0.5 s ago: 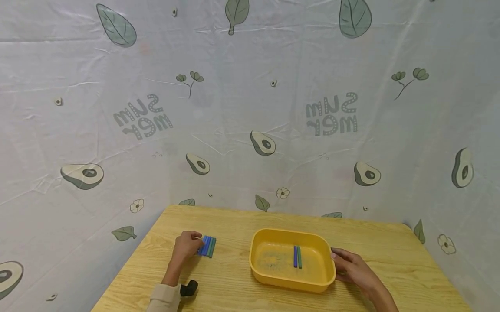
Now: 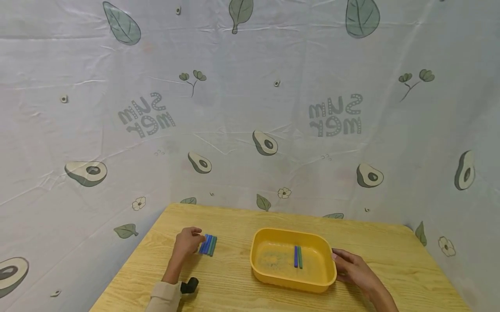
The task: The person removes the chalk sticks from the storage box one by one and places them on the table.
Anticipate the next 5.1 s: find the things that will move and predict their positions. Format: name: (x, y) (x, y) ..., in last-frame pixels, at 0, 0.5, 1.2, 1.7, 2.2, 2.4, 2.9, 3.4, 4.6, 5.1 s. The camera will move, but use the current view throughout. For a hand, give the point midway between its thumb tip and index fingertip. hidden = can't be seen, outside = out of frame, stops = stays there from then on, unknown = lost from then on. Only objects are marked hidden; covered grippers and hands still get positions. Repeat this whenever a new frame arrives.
left hand: (208, 234) (214, 228) (236, 223) (251, 225) (269, 229) (273, 231) (282, 237) (288, 246) (301, 254) (303, 256)

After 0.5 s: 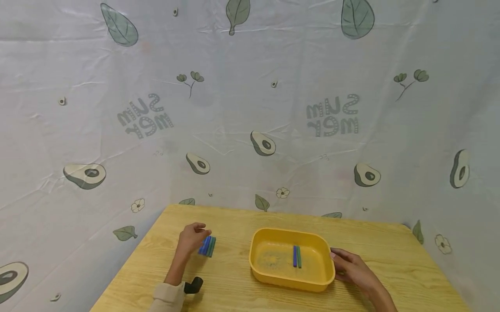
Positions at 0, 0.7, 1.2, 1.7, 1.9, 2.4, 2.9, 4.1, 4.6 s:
left hand: (213, 228) (235, 223) (250, 225) (268, 229) (272, 231) (281, 237) (288, 245) (300, 253) (302, 255)

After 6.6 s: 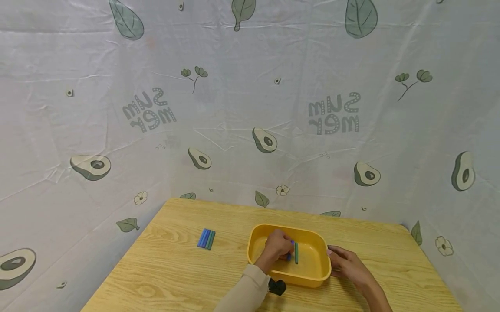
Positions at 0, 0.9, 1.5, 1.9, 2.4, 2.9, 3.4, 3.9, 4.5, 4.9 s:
dark blue chalk stick: (291, 250) (290, 246) (282, 241) (278, 239) (270, 238) (259, 236) (251, 236) (242, 236) (229, 235) (219, 235)
left hand: (296, 250) (296, 243) (290, 237) (285, 234) (277, 234) (266, 232) (257, 232) (248, 233) (234, 231) (224, 231)

